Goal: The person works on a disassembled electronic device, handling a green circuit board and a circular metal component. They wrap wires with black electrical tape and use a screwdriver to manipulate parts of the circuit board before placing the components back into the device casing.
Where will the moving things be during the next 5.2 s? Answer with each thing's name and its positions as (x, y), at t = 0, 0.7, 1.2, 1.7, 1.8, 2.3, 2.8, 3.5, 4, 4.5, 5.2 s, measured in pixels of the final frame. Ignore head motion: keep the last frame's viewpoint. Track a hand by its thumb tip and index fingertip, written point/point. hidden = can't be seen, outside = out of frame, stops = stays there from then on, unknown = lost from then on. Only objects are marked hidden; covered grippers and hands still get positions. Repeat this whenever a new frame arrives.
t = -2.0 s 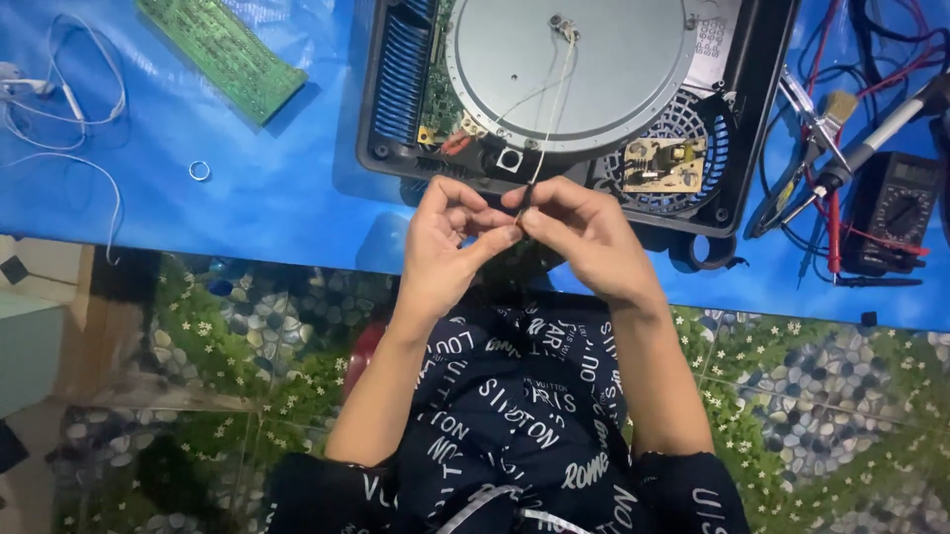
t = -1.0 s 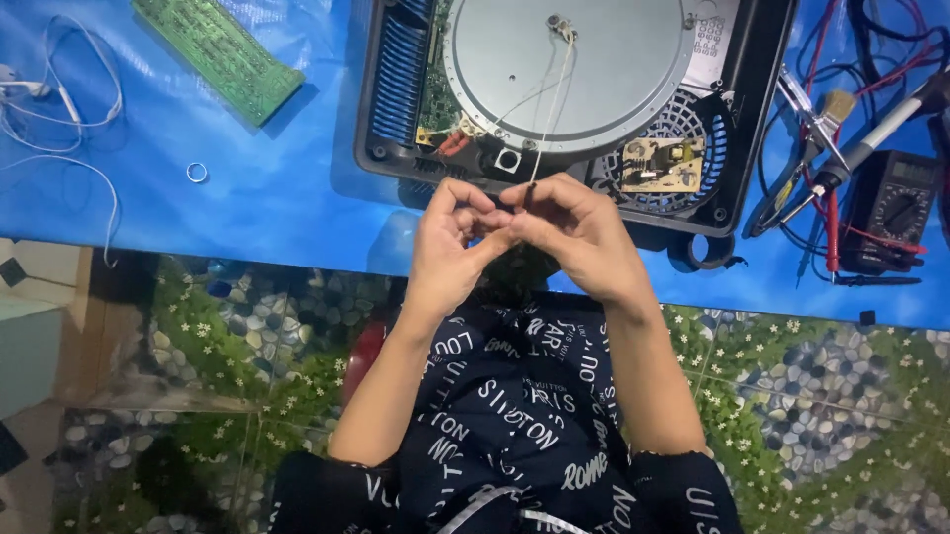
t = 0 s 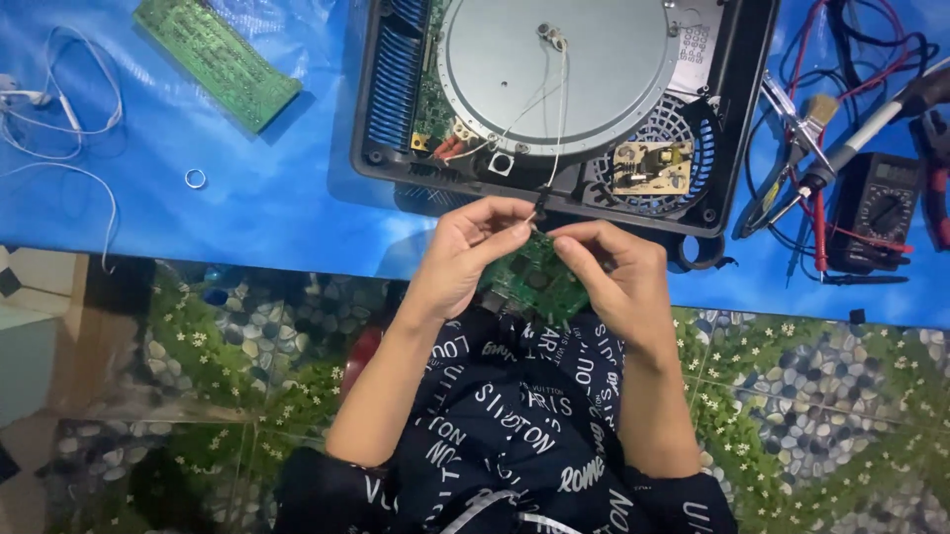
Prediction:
small dark green circuit board with ports: (536, 280) (568, 280) (580, 273) (633, 250) (632, 253) (675, 187) (675, 155) (660, 178) (656, 172) (654, 173) (652, 158)
thin white wire: (561, 131) (552, 129) (568, 124) (620, 92) (619, 91) (613, 88) stops
thin white wire: (517, 119) (517, 119) (517, 119) (545, 105) (551, 102) (580, 88) (564, 74) (567, 71) (575, 68) (571, 69) (581, 77)
left hand: (534, 229)/(536, 207) (571, 209)/(574, 217) (570, 190)/(581, 192) (587, 176)/(593, 98) (635, 170)/(660, 104) (565, 161)/(594, 139) (588, 136)/(598, 140) (605, 159)/(606, 158) (599, 162)/(582, 177) (592, 168)/(573, 181) (588, 166)/(608, 140)
right hand: (556, 242)/(549, 238) (589, 236)/(588, 232) (601, 225)/(602, 219) (669, 193)/(662, 191) (667, 193)/(660, 192) (729, 124)/(717, 129) (742, 94)/(728, 96) (718, 128)/(705, 127) (733, 135)/(717, 135) (733, 134)/(719, 136) (724, 113)/(722, 110)

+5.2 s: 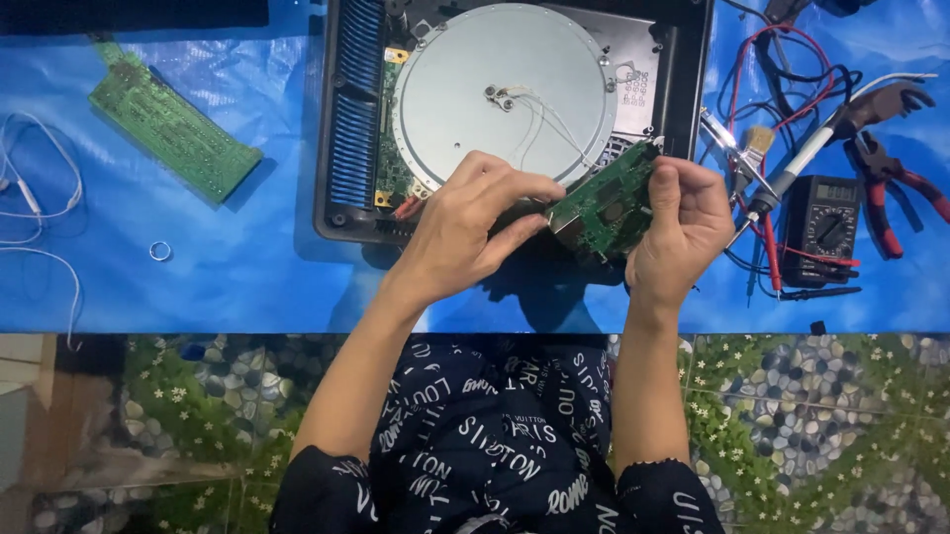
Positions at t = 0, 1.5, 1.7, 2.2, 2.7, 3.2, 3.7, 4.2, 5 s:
small dark green circuit board with ports: (604, 206) (579, 204) (577, 202) (564, 205) (551, 211) (507, 254) (500, 261) stops
roll of black electrical tape: (666, 280) (666, 280) (666, 280) (666, 280) (666, 280) (669, 283) (615, 355) (576, 414) (571, 363)
thin white wire: (525, 145) (526, 147) (525, 148) (523, 149) (509, 148) (485, 151) (474, 162) (467, 168) (467, 168)
left hand: (544, 220)/(559, 197) (519, 194)/(524, 190) (511, 194)/(501, 187) (518, 180)/(511, 178) (506, 191)/(492, 182) (491, 199)/(486, 193) (471, 231)/(457, 191) (599, 447)/(604, 395) (587, 382)/(560, 385)
right hand: (666, 161)/(665, 157) (613, 156)/(609, 141) (624, 157)/(619, 142) (637, 219)/(652, 188) (703, 284)/(716, 270) (689, 305)/(691, 306) (637, 371)/(644, 370) (600, 411)/(603, 407) (571, 331)/(578, 312)

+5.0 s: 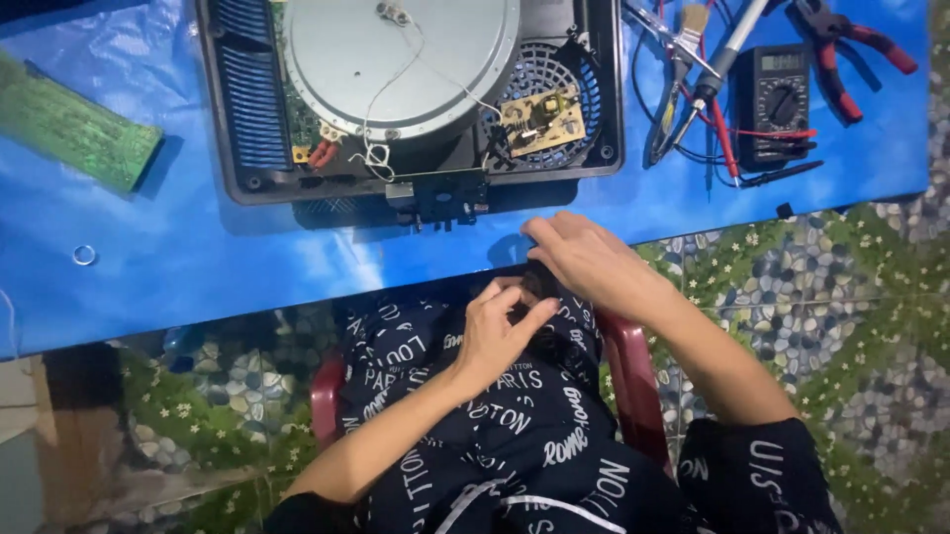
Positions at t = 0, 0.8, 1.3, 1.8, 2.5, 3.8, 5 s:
clear-handled screwdriver: (668, 37) (650, 25) (574, 242) (552, 217) (553, 217) (614, 330) (624, 334)
left hand: (556, 306)/(532, 314) (549, 291)/(536, 316) (556, 290)/(532, 305) (548, 293)/(524, 318) (536, 289)/(520, 320) (544, 285)/(536, 272) (548, 272)/(535, 273)
right hand: (532, 258)/(536, 237) (668, 53)/(678, 37) (562, 251)/(556, 207) (529, 245)/(551, 220) (531, 244)/(555, 218) (591, 323)/(601, 320) (608, 366)/(596, 331)

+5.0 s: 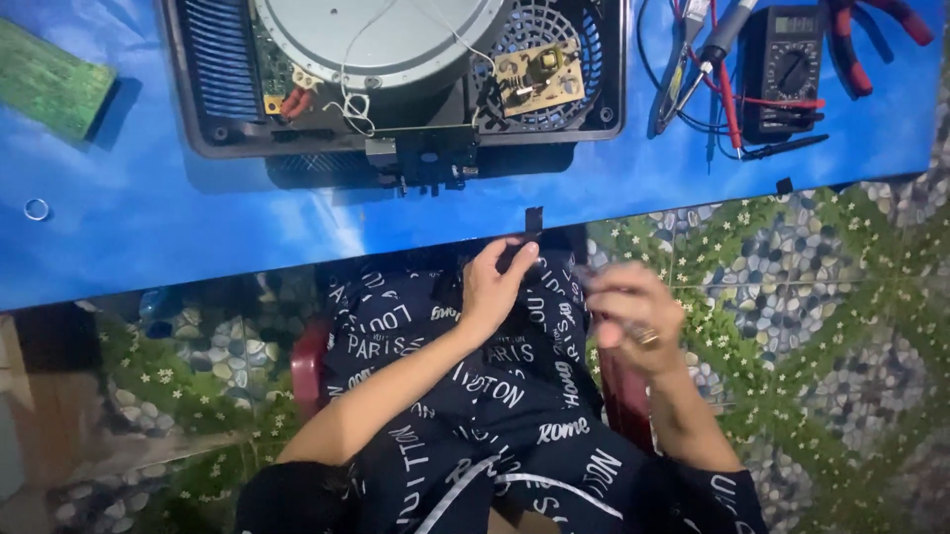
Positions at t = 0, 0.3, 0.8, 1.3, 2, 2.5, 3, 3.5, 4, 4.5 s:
roll of black electrical tape: (514, 258) (513, 259) (518, 263) (510, 274) (557, 245) (231, 228) (158, 131) (137, 140) stops
clear-handled screwdriver: (615, 309) (573, 303) (560, 299) (664, 245) (633, 217) (668, 172) (699, 129) (551, 206) (676, 111) (648, 109)
cut strip of black tape: (533, 223) (533, 220) (538, 225) (551, 222) (576, 216) (619, 159) (661, 103) (491, 201) (441, 163) (443, 187)
left hand: (538, 243)/(525, 245) (532, 247)/(526, 245) (533, 252)/(537, 248) (534, 271)/(528, 272) (557, 251)/(554, 262) (228, 220)/(222, 194) (164, 113)/(126, 66) (475, 236)/(453, 182) (420, 175)/(425, 172) (426, 199)/(425, 201)
right hand: (596, 341)/(585, 305) (547, 306)/(550, 298) (539, 286)/(539, 289) (636, 246)/(626, 224) (613, 188)/(603, 177) (848, 156)/(856, 140) (654, 118)/(671, 91) (508, 198)/(524, 187) (667, 83)/(707, 36) (557, 169)/(557, 71)

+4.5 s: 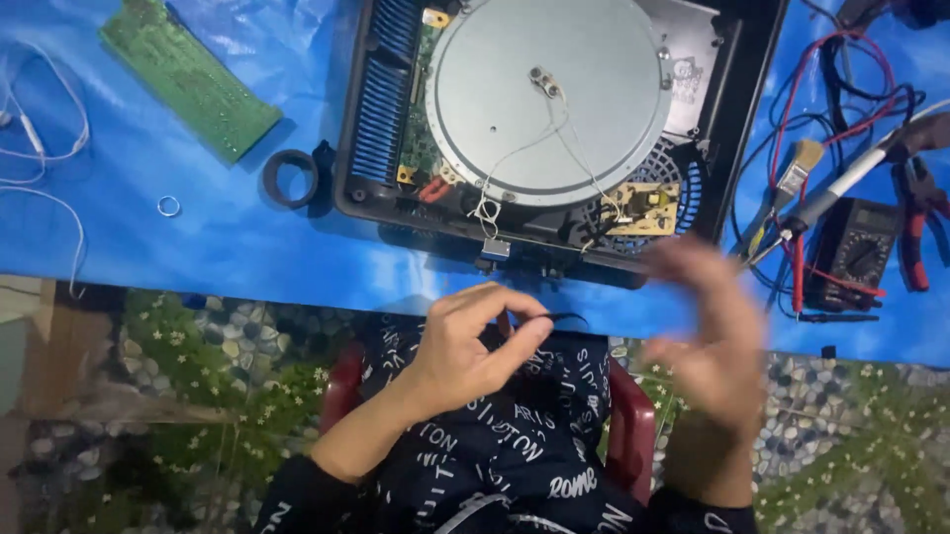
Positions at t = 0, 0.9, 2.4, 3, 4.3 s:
clear-handled screwdriver: (737, 280) (701, 284) stops
cut strip of black tape: (561, 317) (471, 206) (508, 249) (490, 240) (498, 222)
thin white wire: (505, 156) (508, 159) (515, 173) stops
left hand: (544, 323)/(541, 323) (479, 219)/(476, 197) (481, 208)/(481, 204) (480, 205)/(482, 203) (485, 233)/(488, 217)
right hand: (656, 320)/(680, 242) (502, 255)/(500, 242) (516, 269)/(517, 264) (488, 242)/(492, 238) (498, 232)/(506, 220)

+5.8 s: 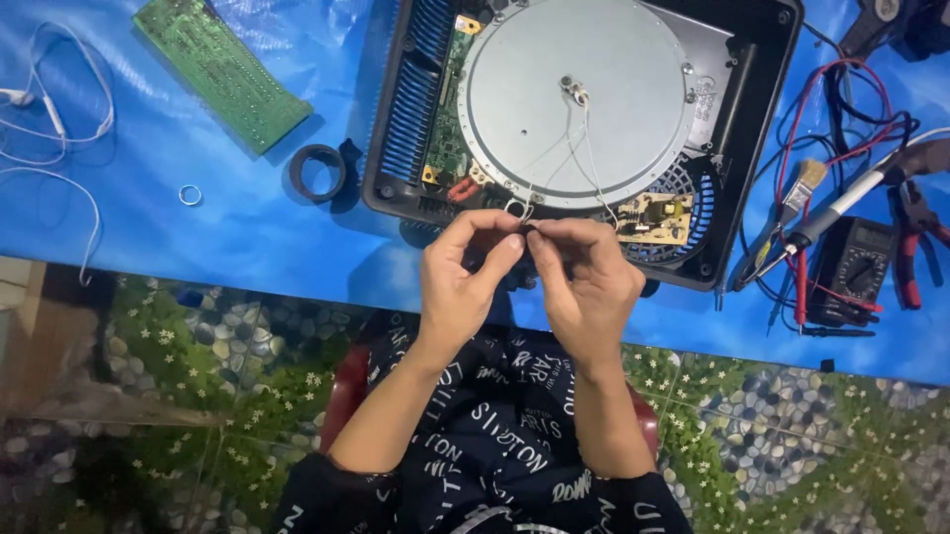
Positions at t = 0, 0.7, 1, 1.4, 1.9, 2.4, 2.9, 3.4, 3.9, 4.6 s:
small dark green circuit board with ports: (522, 273) (522, 273) (522, 273) (518, 288) (524, 279) (521, 277) (515, 276) (517, 272) (514, 278) (550, 275)
clear-handled screwdriver: (720, 289) (720, 289) (720, 289) (720, 289) (720, 289) (720, 289) (720, 289) (720, 289) (720, 289) (731, 224)
cut strip of black tape: (525, 228) (518, 237) (518, 239) (519, 234) (522, 235) (508, 231) (498, 229) hidden hidden hidden
left hand: (521, 237)/(515, 224) (519, 250)/(510, 246) (516, 252)/(507, 249) (522, 254)/(506, 228) (524, 247)/(516, 234) (514, 243)/(512, 236) (501, 241)/(499, 236) (486, 206)/(487, 209) (499, 210)/(511, 213) (515, 235)/(502, 217)
right hand: (543, 230)/(547, 226) (529, 229)/(534, 224) (529, 242)/(527, 228) (514, 253)/(523, 235) (529, 242)/(529, 230) (515, 230)/(511, 209) (518, 212)/(498, 219) (623, 192)/(618, 160) (626, 247)/(651, 207) (723, 246)/(744, 225)

